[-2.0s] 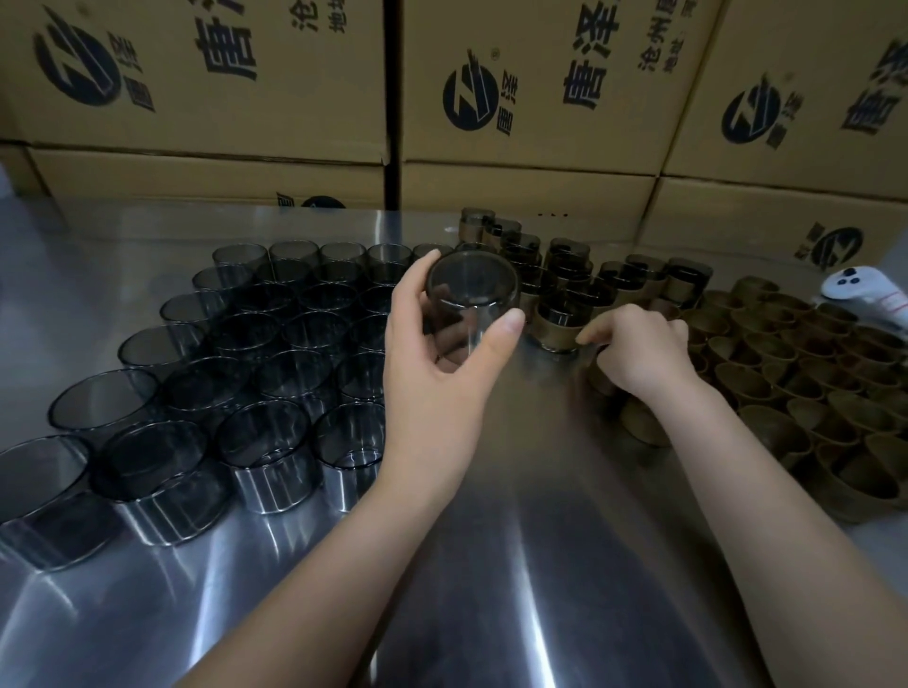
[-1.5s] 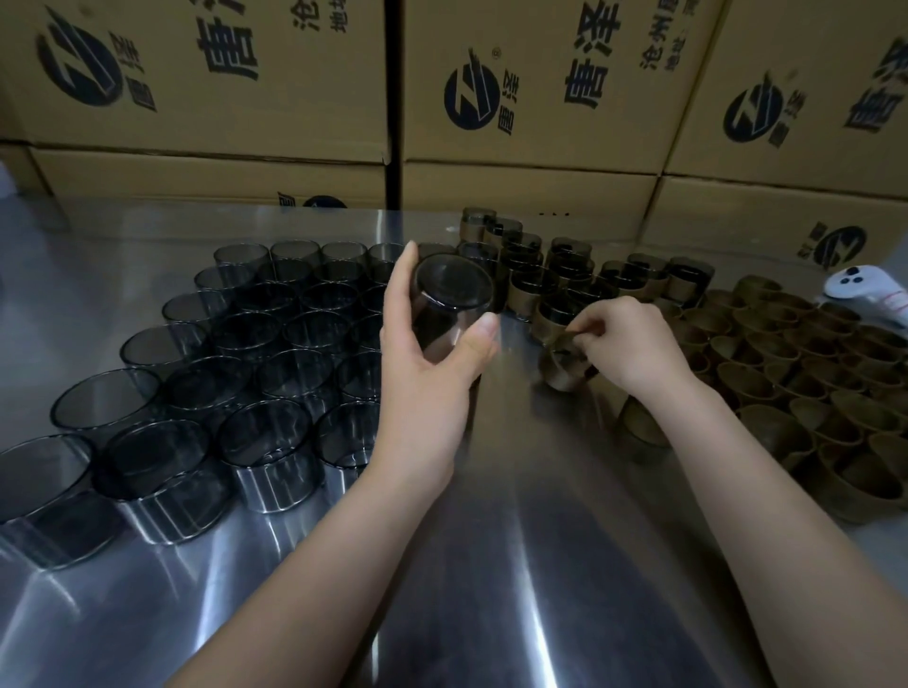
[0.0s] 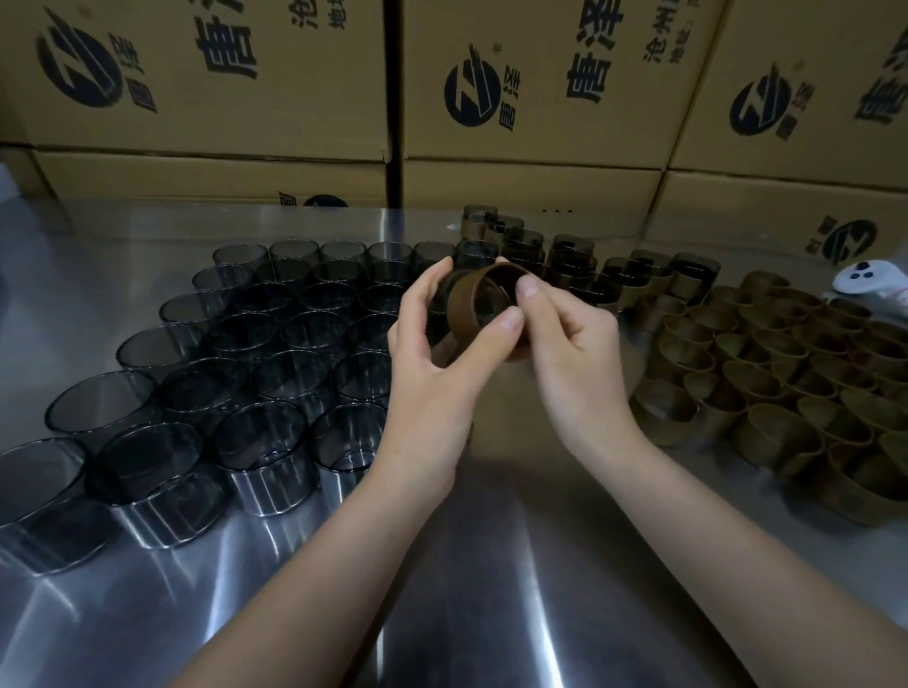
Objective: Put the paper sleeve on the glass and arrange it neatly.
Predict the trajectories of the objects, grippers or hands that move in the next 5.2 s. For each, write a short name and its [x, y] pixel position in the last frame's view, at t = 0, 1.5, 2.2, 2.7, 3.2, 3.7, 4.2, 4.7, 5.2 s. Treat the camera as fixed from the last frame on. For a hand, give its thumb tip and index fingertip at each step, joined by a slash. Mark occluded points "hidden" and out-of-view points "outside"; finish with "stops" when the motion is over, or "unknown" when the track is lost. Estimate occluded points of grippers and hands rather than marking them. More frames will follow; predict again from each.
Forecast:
smoky grey glass cup: [457, 312] [468, 314] [481, 313] [483, 315] [485, 314] [504, 315] [525, 356] [510, 387] [511, 393]
brown paper sleeve: [485, 305] [475, 307] [483, 307] [485, 309] [485, 308] [504, 313] [520, 342] [509, 367] [508, 373]
left hand: [522, 326]/[462, 260] [479, 311]/[467, 269] [475, 305]/[462, 278] [474, 307]/[471, 280] [461, 296]/[458, 260] [464, 297]/[486, 284] [506, 350]/[516, 284] [467, 279]/[521, 343] [458, 296]/[504, 385]
right hand: [527, 284]/[492, 283] [518, 290]/[502, 270] [522, 271]/[460, 283] [518, 276]/[468, 291] [527, 277]/[471, 287] [532, 273]/[485, 280] [550, 278]/[538, 316] [539, 279]/[502, 323] [515, 272]/[505, 332]

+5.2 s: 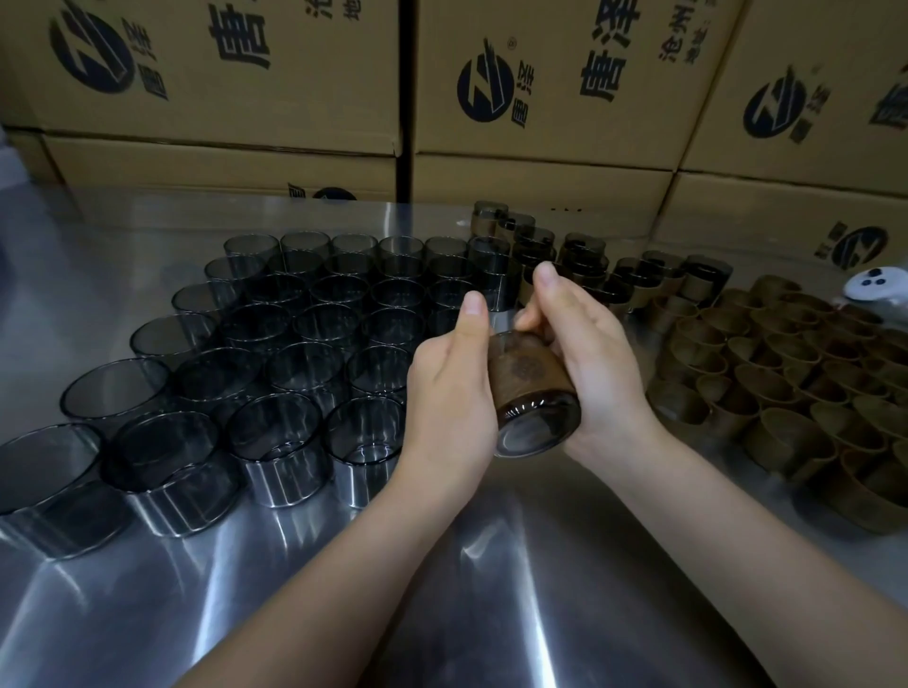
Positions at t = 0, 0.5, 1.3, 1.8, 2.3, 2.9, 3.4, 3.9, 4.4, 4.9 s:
smoky grey glass cup: [529, 390] [533, 395] [543, 367] [558, 359] [521, 328] [472, 335] [473, 337] [479, 339] [573, 315] [578, 355]
brown paper sleeve: [526, 370] [530, 374] [543, 358] [555, 360] [521, 329] [472, 335] [473, 341] [478, 349] [564, 318] [575, 362]
left hand: [477, 291]/[523, 382] [482, 290]/[513, 382] [459, 287]/[501, 309] [595, 362]/[539, 307] [577, 370]/[526, 272] [493, 296]/[500, 284] [469, 292]/[492, 292] [470, 284]/[493, 284] [477, 307]/[516, 309] [534, 346]/[568, 358]
right hand: [537, 268]/[525, 328] [535, 270]/[531, 335] [604, 263]/[556, 298] [630, 271]/[568, 281] [556, 286]/[528, 315] [491, 344]/[465, 346] [474, 349]/[484, 374] [471, 343]/[489, 371] [573, 275]/[575, 322] [555, 322]/[561, 348]

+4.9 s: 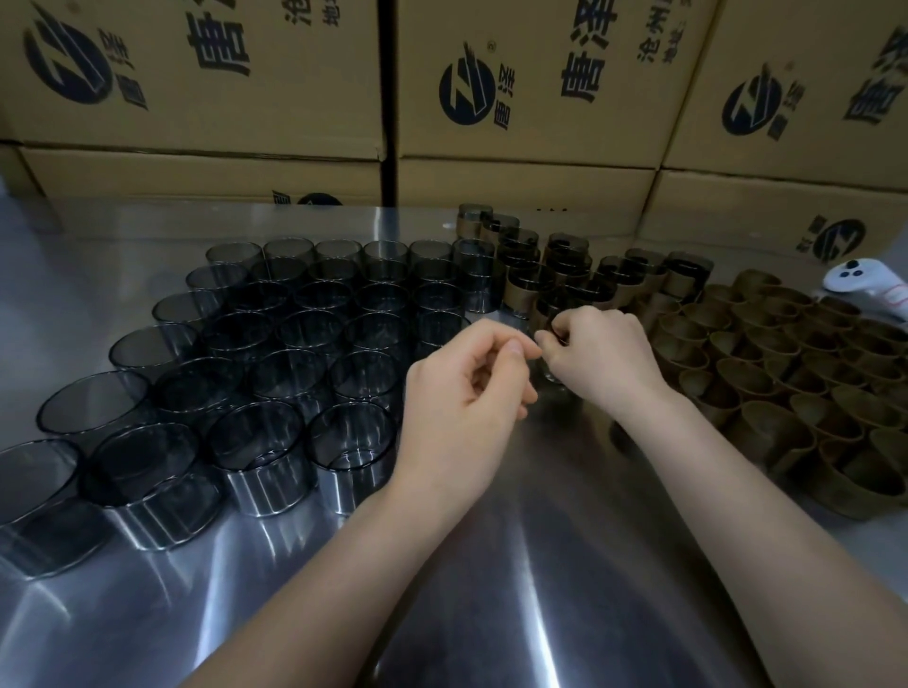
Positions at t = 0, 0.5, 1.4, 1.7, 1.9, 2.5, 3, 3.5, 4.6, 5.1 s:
smoky grey glass cup: [562, 355] [560, 347] [558, 313] [551, 302] [549, 297] hidden hidden hidden [559, 282] [559, 282]
brown paper sleeve: [559, 362] [557, 359] hidden hidden hidden hidden hidden hidden [554, 294] [554, 294]
smoky grey glass cup: [474, 255] [474, 255] [474, 255] [474, 255] [474, 255] [474, 255] [472, 270] [490, 299] [547, 334] [567, 330]
smoky grey glass cup: [480, 284] [480, 284] [480, 284] [480, 284] [480, 284] [480, 284] [483, 302] [496, 337] [495, 325] [495, 325]
left hand: [513, 347]/[546, 359] [528, 360]/[552, 379] [559, 404]/[576, 420] [572, 416]/[581, 432] [570, 421]/[580, 437] [576, 435]/[568, 452] [570, 434]/[577, 442] [571, 433]/[581, 442] [570, 435]/[572, 413] [568, 435]/[556, 372]
right hand: [538, 323]/[545, 348] [535, 323]/[545, 338] [545, 304]/[552, 302] [549, 307]/[550, 310] [548, 302]/[550, 288] [492, 259]/[474, 228] [487, 273]/[472, 277] [490, 298]/[492, 306] [539, 319]/[547, 331] [572, 293]/[583, 315]

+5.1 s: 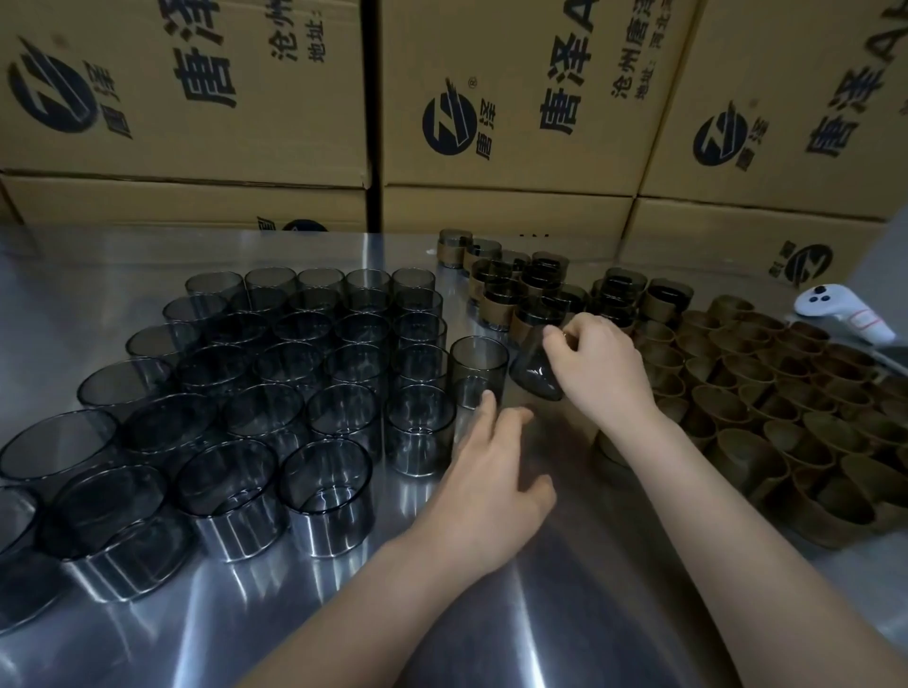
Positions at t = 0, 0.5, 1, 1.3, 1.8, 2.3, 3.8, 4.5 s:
smoky grey glass cup: [543, 363] [535, 368] [535, 380] [547, 405] [548, 410] [535, 415] [517, 413] [511, 421]
brown paper sleeve: hidden hidden hidden hidden [624, 382] [621, 381] [543, 367] [532, 400]
left hand: [547, 467]/[535, 403] [557, 442]/[495, 333] [554, 430]/[512, 338] [584, 448]/[542, 355] [572, 458]/[552, 375] [556, 442]/[543, 382] [564, 422]/[533, 374] [554, 411]/[531, 379]
right hand: [550, 323]/[561, 345] [541, 326]/[526, 369] [515, 324]/[505, 357] [612, 352]/[593, 328] [636, 372]/[620, 357] [630, 356]/[624, 347] [534, 330]/[518, 339] [526, 368]/[515, 381]

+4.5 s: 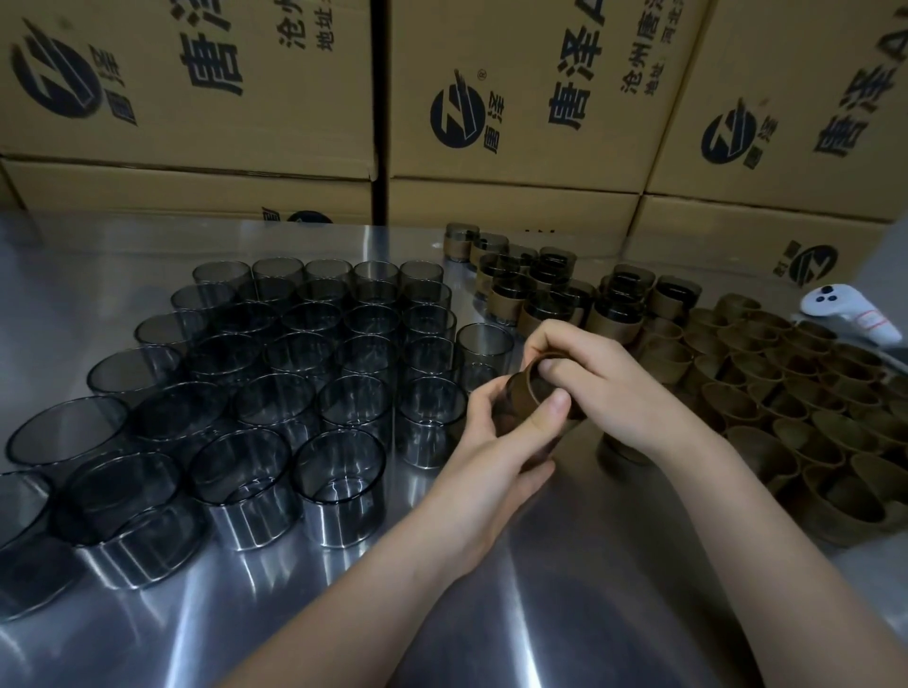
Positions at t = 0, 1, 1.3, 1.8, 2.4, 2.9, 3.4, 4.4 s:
smoky grey glass cup: [525, 414] [517, 398] [516, 391] [514, 383] [520, 344] [514, 342] [507, 344] [491, 343]
brown paper sleeve: [546, 393] [559, 385] [558, 378] [535, 377] [517, 335] [511, 336] [504, 344] [490, 335]
left hand: [571, 405]/[544, 372] [572, 426]/[549, 350] [558, 416]/[547, 343] [548, 404]/[530, 324] [516, 352]/[517, 310] [491, 345]/[482, 307] [475, 337]/[476, 298] [444, 323]/[466, 289]
right hand: [541, 361]/[529, 375] [554, 355]/[526, 335] [552, 347]/[537, 331] [550, 313]/[527, 325] [562, 284]/[491, 334] [555, 296]/[489, 322] [541, 309]/[481, 317] [527, 318]/[496, 298]

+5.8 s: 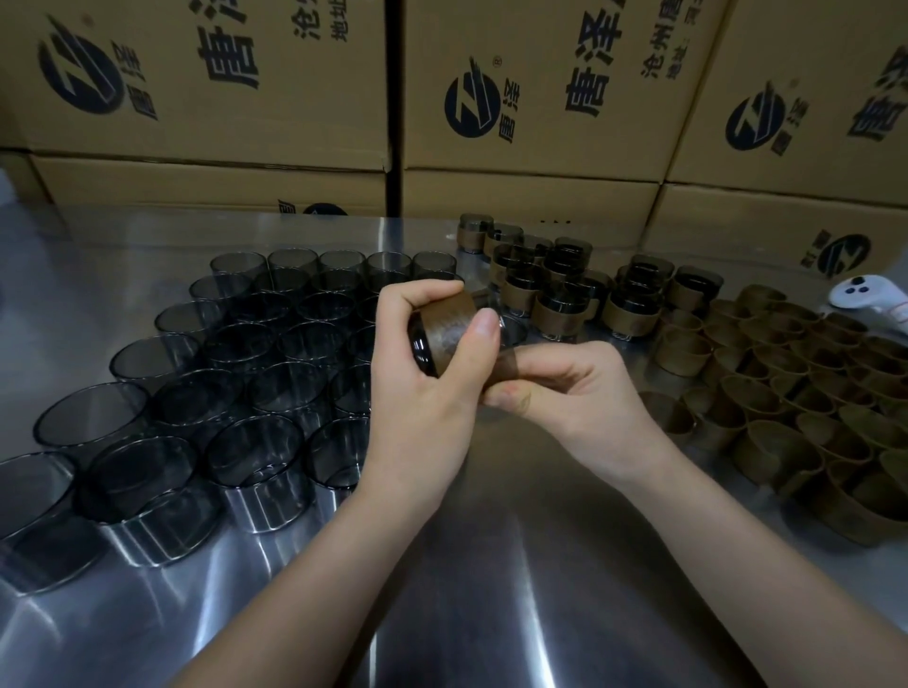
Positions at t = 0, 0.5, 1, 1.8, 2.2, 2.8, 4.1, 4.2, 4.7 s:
smoky grey glass cup: [457, 335] [510, 324] [541, 328] [543, 357] [522, 392] [521, 401] [565, 348] [565, 345] [561, 330]
brown paper sleeve: [454, 333] [510, 325] [540, 337] [544, 361] [523, 373] [521, 382] [562, 361] [562, 358] [555, 340]
left hand: [487, 321]/[464, 292] [484, 322]/[501, 268] [544, 364]/[507, 278] [592, 382]/[525, 343] [479, 331]/[495, 372] [477, 334]/[493, 383] [536, 401]/[536, 400] [536, 401]/[535, 402] [575, 425]/[569, 433]
right hand: [487, 388]/[472, 352] [541, 325]/[517, 354] [553, 322]/[544, 270] [566, 324]/[517, 314] [522, 341]/[484, 362] [524, 347]/[487, 364] [546, 351]/[568, 330] [549, 347]/[571, 323] [556, 340]/[576, 304]

